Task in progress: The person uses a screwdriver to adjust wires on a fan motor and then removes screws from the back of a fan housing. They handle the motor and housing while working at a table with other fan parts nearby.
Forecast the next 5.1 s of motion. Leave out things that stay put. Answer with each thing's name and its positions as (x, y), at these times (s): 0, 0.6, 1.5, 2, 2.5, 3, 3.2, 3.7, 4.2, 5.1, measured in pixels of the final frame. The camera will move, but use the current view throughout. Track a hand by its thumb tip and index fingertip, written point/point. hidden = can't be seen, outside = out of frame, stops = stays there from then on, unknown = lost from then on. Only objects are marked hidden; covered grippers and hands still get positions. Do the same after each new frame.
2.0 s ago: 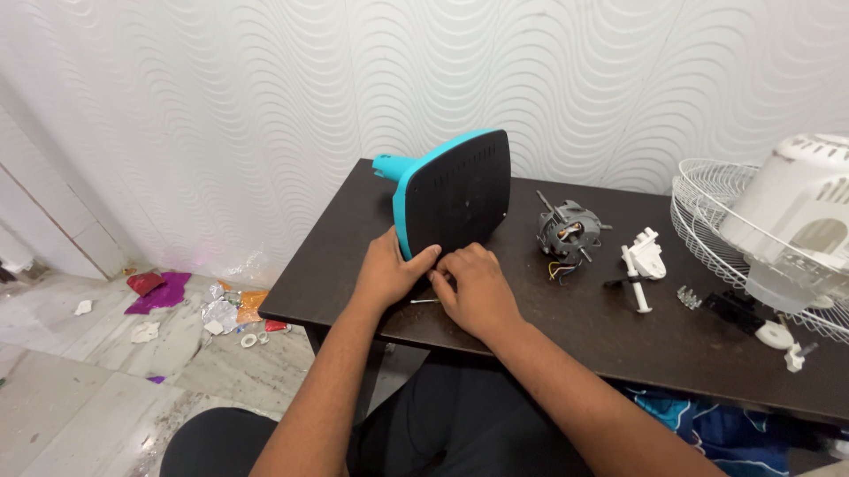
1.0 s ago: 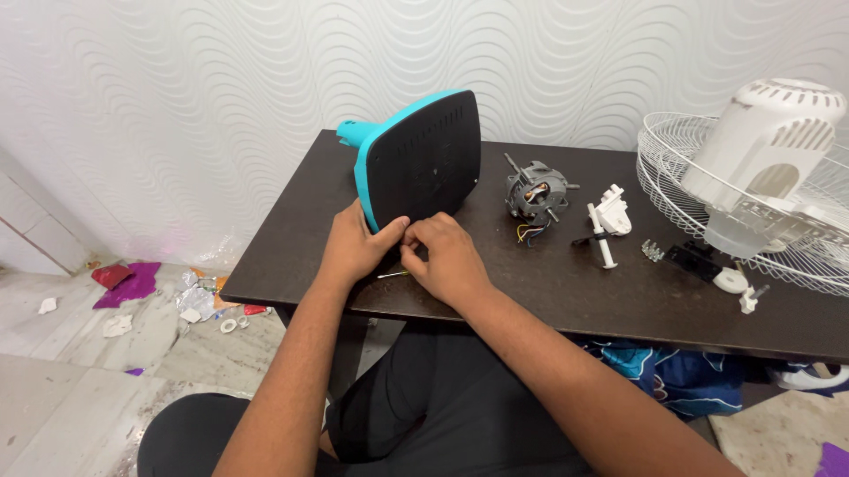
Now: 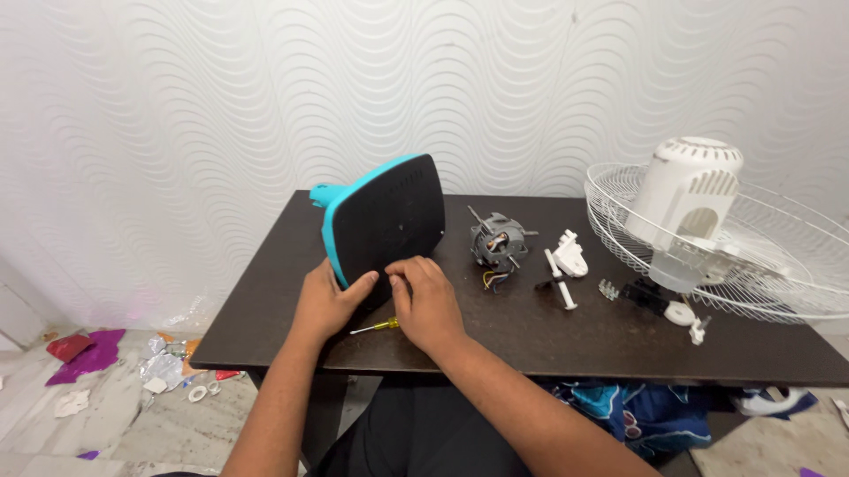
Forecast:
teal and black fan base: (385, 221) (381, 225) (370, 228) (367, 228) (368, 228) (366, 229) (365, 229) (365, 226) (366, 225) (351, 229)
left hand: (373, 275)/(359, 259) (370, 273)/(354, 258) (348, 263)/(318, 236) (347, 263)/(313, 233) (347, 263)/(315, 235) (346, 264)/(312, 236) (345, 265)/(310, 238) (343, 264)/(305, 240) (342, 262)/(299, 244) (300, 272)/(266, 247)
right hand: (394, 279)/(393, 274) (382, 288)/(382, 279) (553, 314)/(561, 307) (624, 302)/(628, 301) (641, 343)/(626, 323) (637, 330)/(624, 308) (640, 330)/(630, 308) (639, 327)/(629, 303) (639, 318)/(639, 292) (428, 333)/(419, 309)

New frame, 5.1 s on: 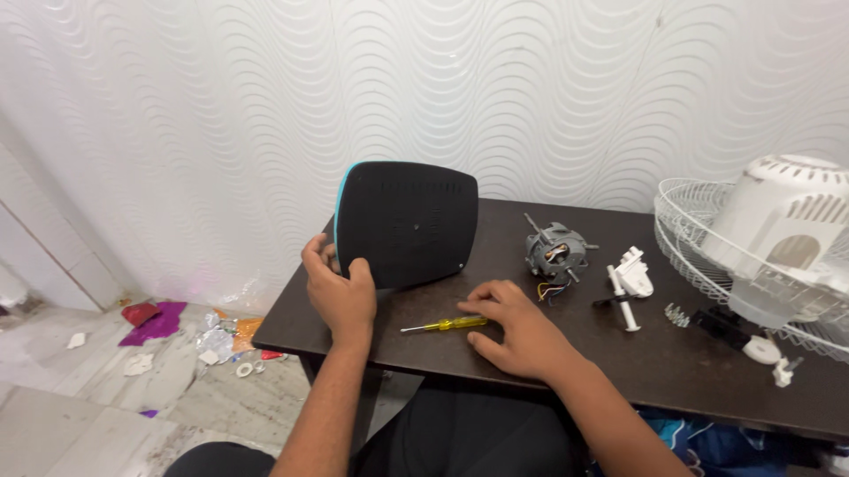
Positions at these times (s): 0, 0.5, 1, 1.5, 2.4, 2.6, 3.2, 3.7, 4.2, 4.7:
teal and black fan base: (406, 224) (396, 220) (407, 213) (440, 203) (442, 209) (446, 210) (441, 209) stops
yellow-handled screwdriver: (447, 325) (470, 294) (474, 297) (471, 299) (473, 301) stops
left hand: (353, 262)/(324, 235) (345, 256)/(321, 234) (359, 213)/(325, 184) (431, 239)/(423, 231) (438, 262)/(422, 243) (440, 263)/(416, 238) (438, 261)/(421, 246) stops
right hand: (476, 337)/(468, 312) (486, 303)/(485, 297) (491, 303)/(478, 287) (480, 311)/(476, 293) (483, 297)/(480, 299) (483, 297)/(480, 299) (485, 294)/(480, 300) (485, 293)/(481, 300) (486, 294)/(482, 301) (473, 308)/(472, 303)

